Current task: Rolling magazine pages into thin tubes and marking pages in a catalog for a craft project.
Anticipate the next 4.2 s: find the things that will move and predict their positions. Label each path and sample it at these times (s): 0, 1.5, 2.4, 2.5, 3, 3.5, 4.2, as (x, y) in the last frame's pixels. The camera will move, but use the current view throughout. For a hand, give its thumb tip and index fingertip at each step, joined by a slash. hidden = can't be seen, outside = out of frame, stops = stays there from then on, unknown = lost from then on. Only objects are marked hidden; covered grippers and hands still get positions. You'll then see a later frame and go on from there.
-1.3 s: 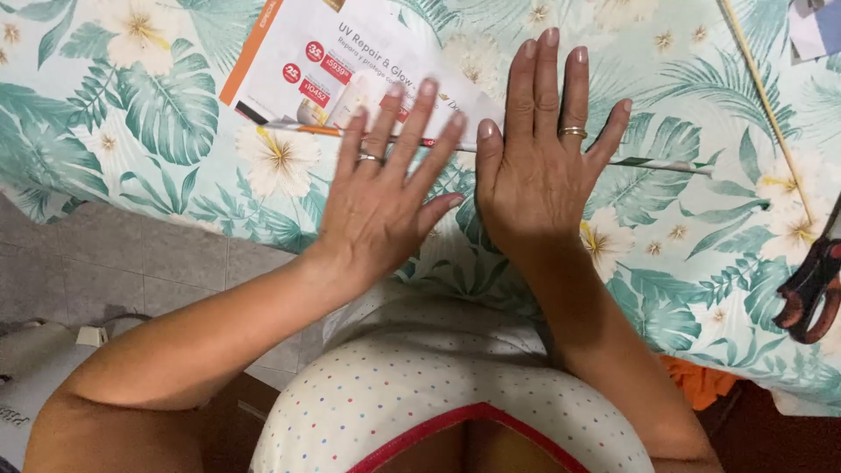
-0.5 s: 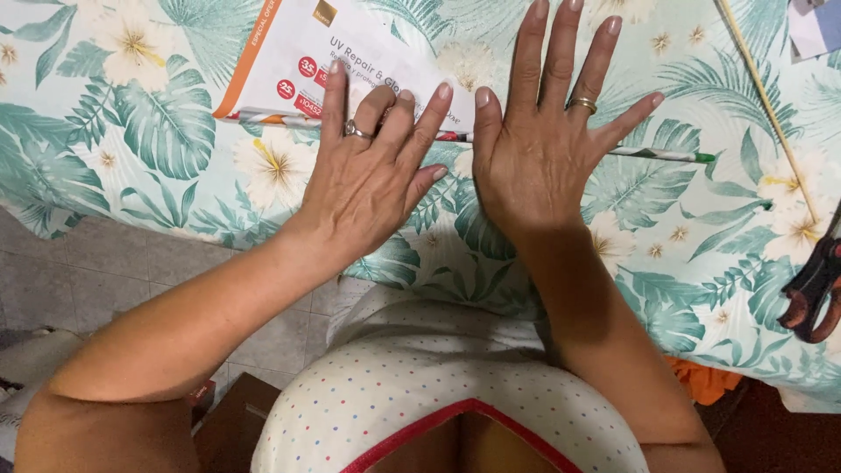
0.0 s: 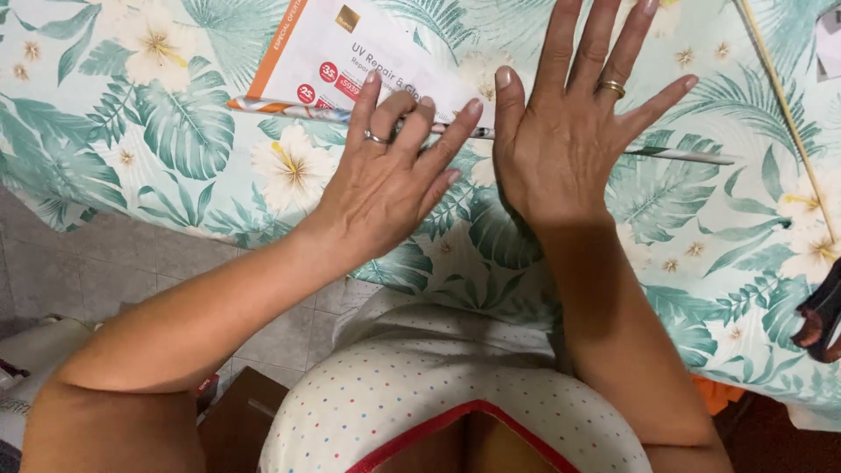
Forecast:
orange-edged magazine page rolled into a tube: (414, 85) (427, 82) (416, 113) (412, 113) (404, 123) (397, 122) (388, 114)
left hand: (461, 167)/(476, 103) (397, 97)/(422, 70) (378, 97)/(363, 39) (372, 99)/(353, 35) (358, 85)/(334, 38) (334, 71)/(306, 44) (335, 89)/(308, 36)
right hand: (506, 66)/outside (503, 235)/(511, 219) (565, 271)/(526, 300) (551, 283)/(529, 271) (601, 307)/(571, 290) (586, 294)/(610, 292) (606, 282)/(591, 293)

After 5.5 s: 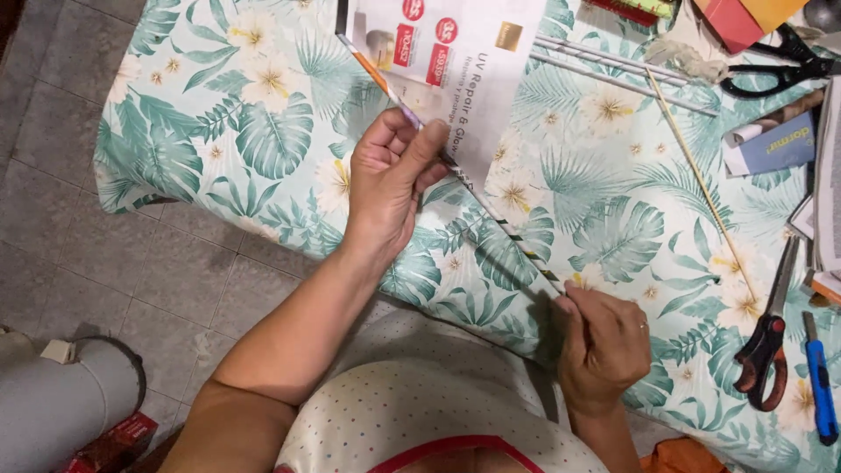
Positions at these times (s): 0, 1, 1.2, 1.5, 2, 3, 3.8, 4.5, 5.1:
orange-edged magazine page rolled into a tube: (449, 138) (451, 148) (454, 152) (454, 156) (464, 164) (467, 179) (469, 186) (467, 188) (453, 177)
left hand: (438, 132)/(415, 135) (415, 117)/(399, 118) (421, 116)/(400, 125) (417, 114)/(406, 111) (432, 121)/(421, 118) (433, 123)/(420, 121) (432, 122)/(418, 121) (436, 128)/(422, 116) (418, 132)/(419, 116)
right hand: (561, 294)/(572, 287) (558, 318)/(536, 308) (552, 307)/(571, 296) (569, 316)/(551, 306) (573, 316)/(562, 306) (564, 317)/(565, 308) (534, 329)/(553, 315) (524, 327)/(545, 316) (528, 300)/(510, 298)

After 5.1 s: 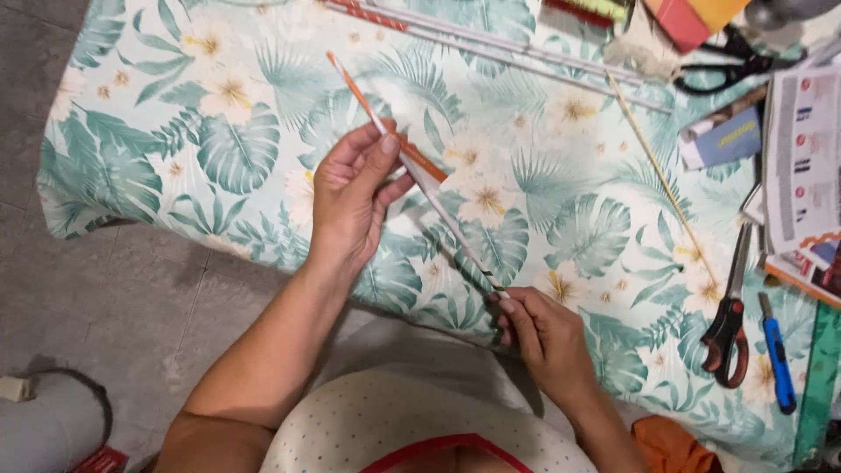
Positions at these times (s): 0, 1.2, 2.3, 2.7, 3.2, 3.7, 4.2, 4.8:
orange-edged magazine page rolled into a tube: (427, 187) (403, 198) (446, 265) (442, 267) (446, 263) (439, 234) (412, 199) (405, 206)
left hand: (390, 144)/(390, 127) (357, 145)/(360, 147) (394, 172)/(395, 184) (381, 158)/(386, 170) (393, 166)/(403, 178) (370, 144)/(376, 159) (363, 157)/(348, 150) (382, 184)/(380, 162)
right hand: (508, 303)/(491, 302) (416, 4)/(450, 21) (460, 249)/(427, 191) (524, 262)/(464, 201) (440, 262)/(408, 172) (525, 300)/(489, 155) (493, 266)/(527, 209) (472, 293)/(468, 234)

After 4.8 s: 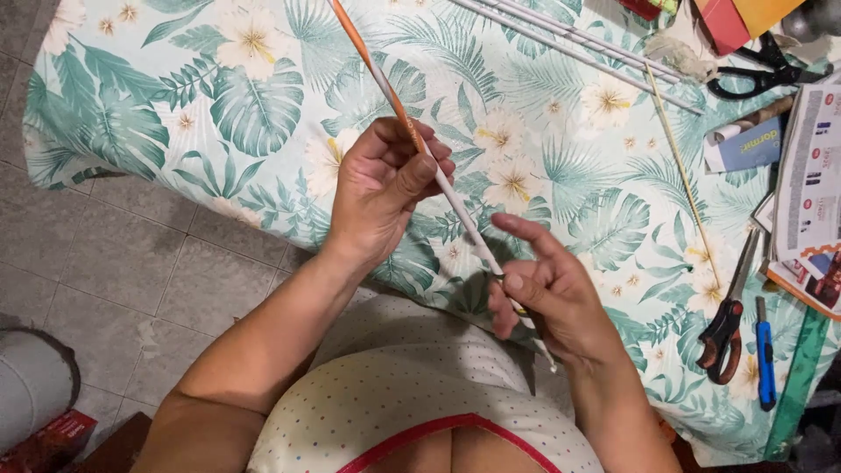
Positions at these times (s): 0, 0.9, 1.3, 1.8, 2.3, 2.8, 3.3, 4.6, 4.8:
orange-edged magazine page rolled into a tube: (444, 184) (448, 180) (468, 211) (481, 228) (483, 232) (484, 205) (483, 197) (480, 171) (495, 160)
left hand: (428, 158)/(423, 134) (421, 134)/(450, 146) (429, 135)/(457, 158) (432, 136)/(459, 159) (434, 139)/(458, 159) (485, 172)/(477, 177) (491, 176)/(452, 189) (459, 125)/(438, 145) (455, 131)/(469, 132)
right hand: (505, 280)/(501, 219) (503, 289)/(526, 217) (502, 243)/(491, 211) (502, 236)/(495, 223) (504, 250)/(512, 225) (505, 269)/(541, 185) (511, 250)/(586, 199) (557, 264)/(553, 197) (579, 279)/(590, 208)

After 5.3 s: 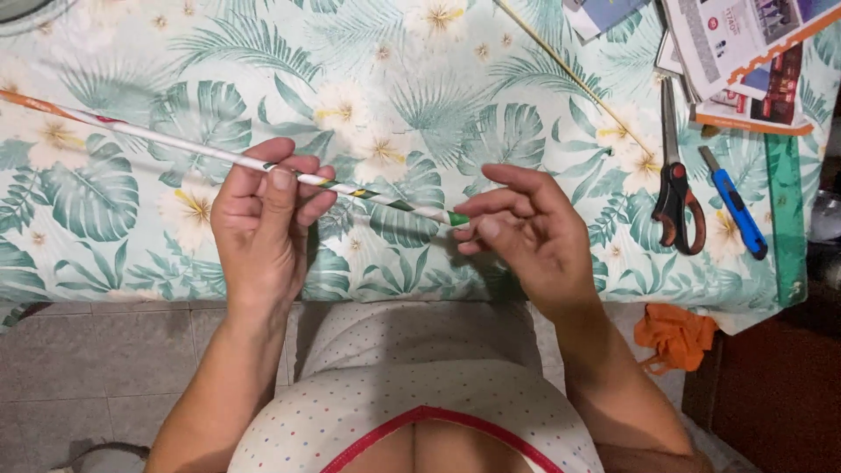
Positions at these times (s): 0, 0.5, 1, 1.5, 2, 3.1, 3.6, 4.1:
orange-edged magazine page rolled into a tube: (217, 154) (223, 167) (218, 157) (218, 161) (230, 166) (300, 11) (316, 1) (316, 1)
left hand: (285, 171)/(289, 145) (329, 182)/(312, 176) (365, 193)/(358, 178) (380, 190)/(369, 181) (402, 201)/(391, 189) (346, 188)/(359, 160) (253, 125)/(267, 105) outside
right hand: (487, 223)/(483, 175) (462, 230)/(486, 172) (443, 240)/(484, 173) (463, 216)/(487, 168) (464, 235)/(486, 185) outside (408, 63)/(424, 2) (352, 125)/(361, 62)

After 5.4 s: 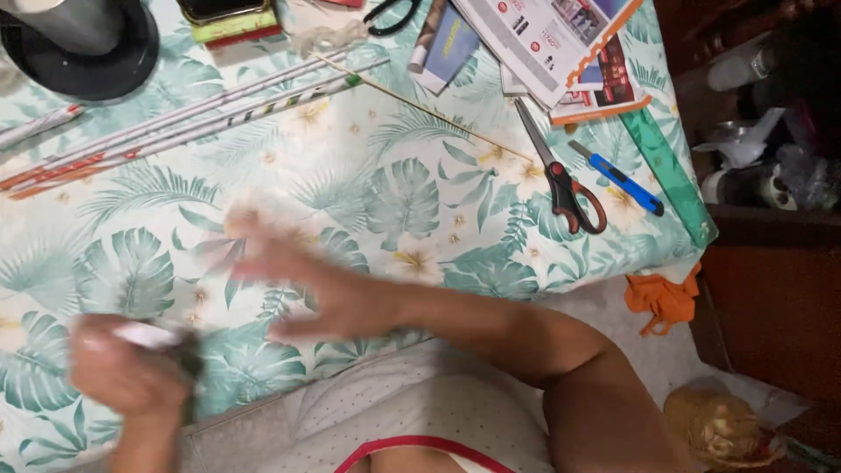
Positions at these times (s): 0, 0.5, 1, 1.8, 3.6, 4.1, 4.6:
orange-edged magazine page rolled into a tube: (197, 134) (197, 134) (197, 134) (197, 134) (197, 134) (262, 133) (272, 127)
catalog page with blue deodorant ad: (552, 33) (573, 11) (499, 80) (383, 189) (409, 194) (458, 193) (466, 237)
crumpled white cloth: (147, 336) outside stops
left hand: (102, 339)/(136, 324) (64, 290)/(2, 264) (304, 307)/(240, 276) (361, 362)/(356, 347) unknown
right hand: (271, 326)/(216, 273) (516, 26)/(529, 29) unknown

